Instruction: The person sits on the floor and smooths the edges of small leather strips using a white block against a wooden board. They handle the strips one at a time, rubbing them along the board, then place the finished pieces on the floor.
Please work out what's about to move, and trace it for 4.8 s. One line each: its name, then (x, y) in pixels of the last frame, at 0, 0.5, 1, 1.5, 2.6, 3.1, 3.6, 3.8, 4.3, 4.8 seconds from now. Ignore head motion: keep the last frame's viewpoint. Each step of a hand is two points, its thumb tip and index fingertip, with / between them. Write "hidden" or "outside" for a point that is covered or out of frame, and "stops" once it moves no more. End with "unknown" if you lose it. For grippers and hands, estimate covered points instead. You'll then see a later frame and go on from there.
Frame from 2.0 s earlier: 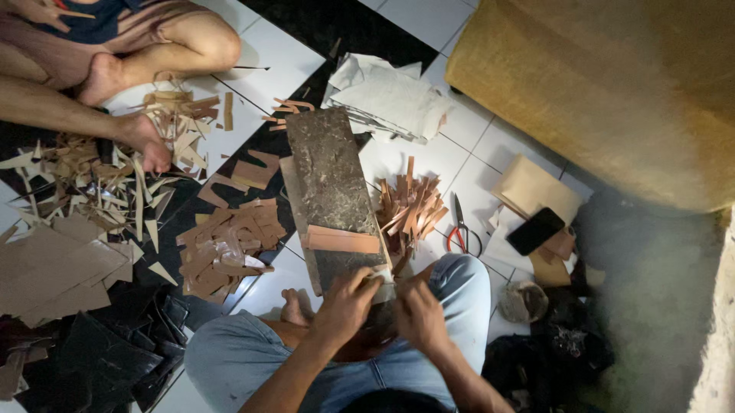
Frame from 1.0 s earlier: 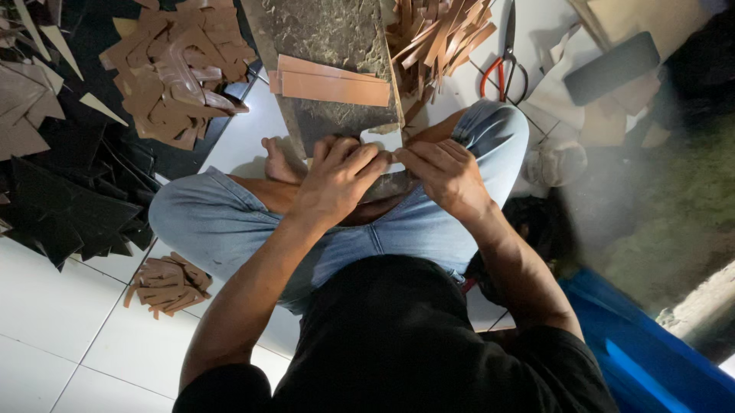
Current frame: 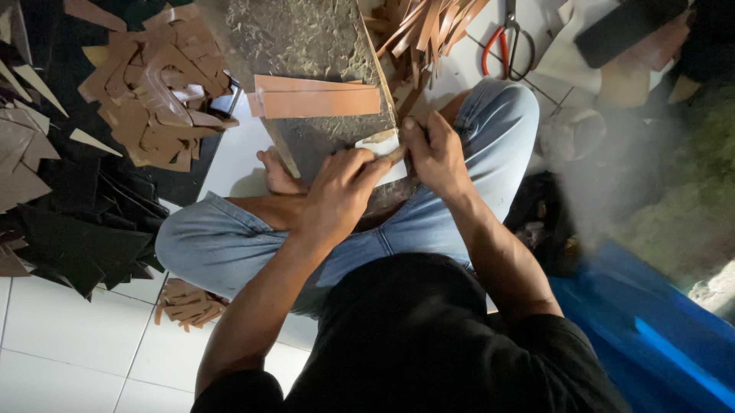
tan leather strip: (396, 153) (399, 150) (405, 137) hidden hidden hidden hidden hidden hidden hidden
tan leather strip: (314, 85) (314, 85) (314, 85) (356, 107) (382, 159) (380, 161) (385, 162) (388, 160) (389, 157) (399, 150)
left hand: (373, 181)/(394, 156) (378, 180)/(399, 155) (393, 178)/(407, 156) (333, 130)/(343, 88) (365, 168)/(370, 147) (374, 166)/(372, 146) (376, 170)/(378, 157) (382, 168)/(381, 154) (370, 175)/(382, 163) (374, 179)/(395, 156)
right hand: (408, 125)/(410, 131) (408, 112)/(415, 115) (416, 95)/(419, 99) (438, 75)/(454, 59) (397, 154)/(395, 141) (409, 148)/(405, 135) (409, 166)/(394, 150) (415, 140)/(412, 128) (405, 127)/(412, 135) (414, 105)/(420, 111)

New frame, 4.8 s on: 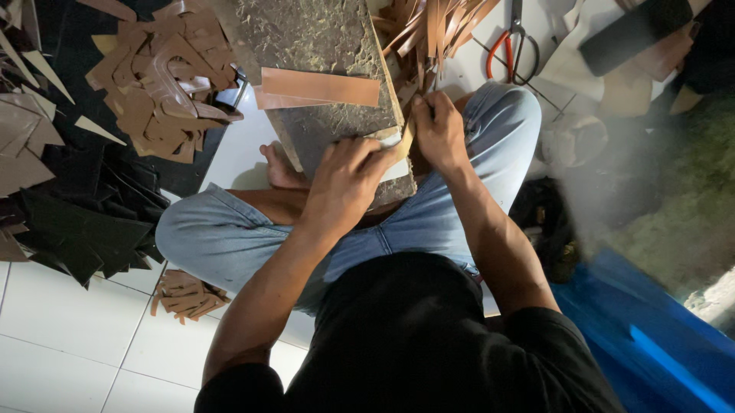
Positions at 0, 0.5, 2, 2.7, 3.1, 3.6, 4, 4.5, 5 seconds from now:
tan leather strip: (404, 142) (434, 118) (391, 151) (395, 152) (399, 155) (408, 144) (430, 104) hidden hidden
tan leather strip: (320, 86) (320, 86) (320, 86) (320, 86) (320, 86) (320, 86) (320, 86) (347, 88) (366, 150)
tan leather strip: (296, 102) (296, 102) (296, 102) (296, 102) (296, 102) (296, 102) (296, 102) (332, 109) (363, 116)
left hand: (379, 170)/(401, 147) (395, 172)/(400, 143) (371, 172)/(381, 151) (369, 177)/(385, 155) (375, 183)/(397, 156) (383, 183)/(401, 157) (389, 178)/(402, 152) (341, 96)/(338, 87) (352, 144)/(353, 132)
right hand: (419, 99)/(425, 105) (479, 73)/(479, 78) (421, 153)/(396, 141) (407, 124)/(407, 126) (411, 119)/(416, 124) (417, 105)/(423, 110) (464, 67)/(467, 69) (438, 90)/(450, 68) (380, 136)/(383, 114)

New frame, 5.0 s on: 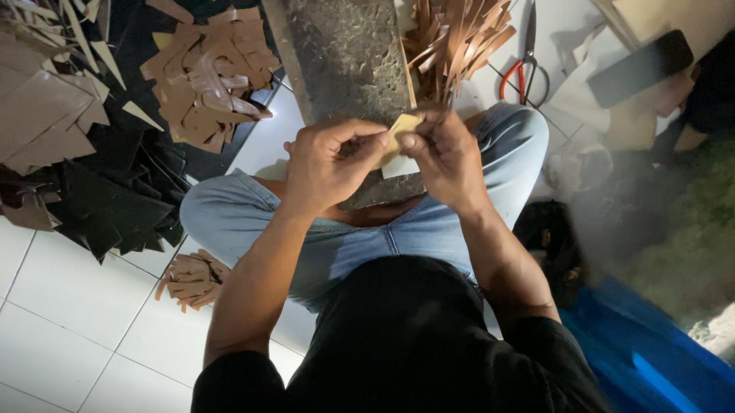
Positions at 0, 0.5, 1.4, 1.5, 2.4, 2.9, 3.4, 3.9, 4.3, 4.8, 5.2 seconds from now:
tan leather strip: (396, 135) (403, 146) (402, 143) (402, 143) (406, 153) (420, 153) (422, 152) (427, 147) (462, 132) (407, 138) (410, 150)
tan leather strip: (391, 114) (417, 120) (371, 92) stops
left hand: (380, 140)/(381, 130) (400, 130)/(401, 123) (395, 144)/(394, 115) (398, 159)/(393, 135) (385, 168)/(395, 154) (398, 170)/(413, 152) (395, 177)/(415, 156) (404, 178)/(419, 151) (412, 175)/(421, 152) (384, 164)/(402, 136) (402, 168)/(401, 149)
right hand: (405, 139)/(409, 119) (423, 139)/(432, 121) (419, 148)/(436, 146) (422, 139)/(428, 126) (437, 161)/(420, 151) (431, 136)/(431, 140) (438, 125)/(442, 131) (435, 118)/(438, 120) (498, 110)/(503, 111) (416, 170)/(420, 162) (422, 154)/(417, 140)

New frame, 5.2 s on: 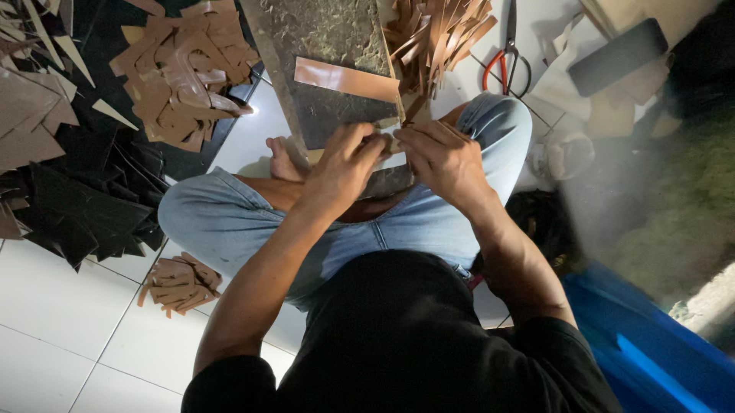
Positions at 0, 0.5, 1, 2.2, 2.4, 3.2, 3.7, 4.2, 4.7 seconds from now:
tan leather strip: (393, 145) (398, 149) (403, 150) (415, 156) (417, 148) hidden hidden hidden hidden
tan leather strip: (347, 80) (347, 80) (347, 80) (347, 80) (347, 80) (398, 131) (400, 141) (401, 148) (413, 141)
left hand: (386, 162)/(384, 142) (382, 169)/(390, 150) (385, 170)/(400, 151) (397, 186)/(417, 160) (404, 184)/(420, 163) (365, 158)/(379, 138) (379, 158)/(383, 136) (395, 161)/(393, 142) (401, 156)/(402, 144)
right hand: (406, 147)/(400, 133) (425, 157)/(407, 144) (415, 129)/(414, 134) (424, 121)/(426, 117) (433, 111)/(433, 111) (407, 134)/(414, 126) (409, 145)/(408, 127) (415, 147)/(409, 132) (426, 134)/(427, 125)

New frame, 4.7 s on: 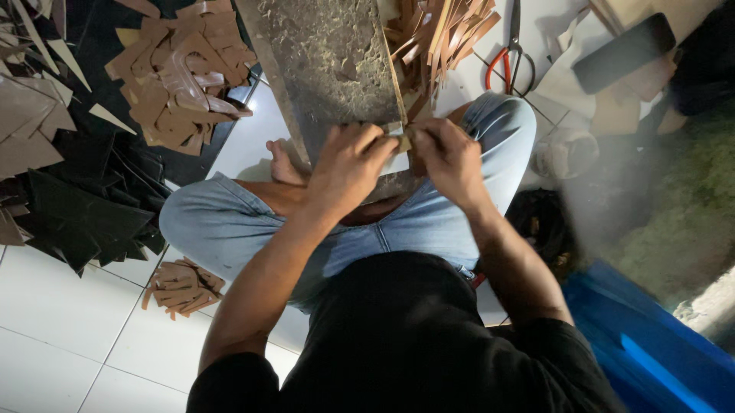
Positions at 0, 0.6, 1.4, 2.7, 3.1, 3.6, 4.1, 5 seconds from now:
tan leather strip: (402, 142) (408, 144) (415, 137) (393, 150) (394, 153) (408, 147) (412, 154) (426, 153)
left hand: (392, 156)/(394, 144) (387, 166)/(396, 151) (390, 165)/(410, 142) (379, 166)/(380, 145) (382, 166)/(387, 151) (393, 168)/(402, 148) (384, 177)/(401, 160) (406, 180)/(419, 166)
right hand: (418, 133)/(418, 125) (419, 122)/(422, 129) (429, 105)/(435, 114) (406, 152)/(401, 133) (411, 155)/(405, 143) (417, 136)/(418, 133) (423, 133)/(419, 136) (434, 125)/(439, 132)

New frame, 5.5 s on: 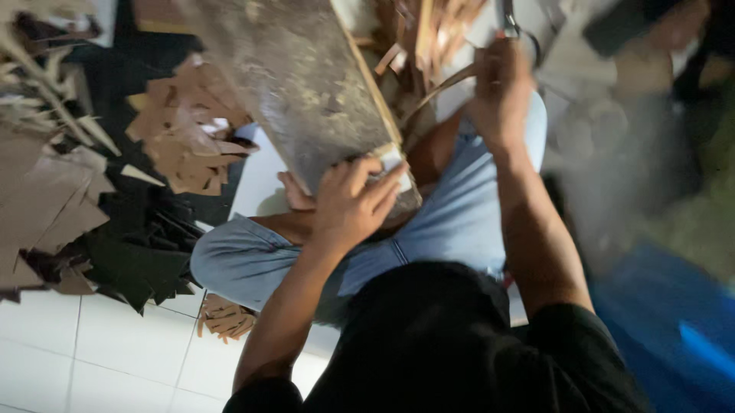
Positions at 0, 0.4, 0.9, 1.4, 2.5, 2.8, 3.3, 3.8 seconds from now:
tan leather strip: (442, 87) (417, 20) hidden hidden hidden hidden hidden hidden
small green bottle: hidden hidden outside outside (386, 214) (412, 225) (450, 265) (497, 256)
left hand: (397, 186)/(405, 165) (184, 18)/outside outside outside (360, 271)/(366, 249) (384, 286)/(395, 276) (411, 340)/(425, 307) (445, 353)/(446, 325)
right hand: (481, 59)/(488, 57) (415, 24)/(422, 15) outside/(421, 5) outside/(415, 3) (386, 218)/(378, 178) (390, 222)/(398, 209) (438, 261)/(422, 218) (398, 226)/(394, 180)

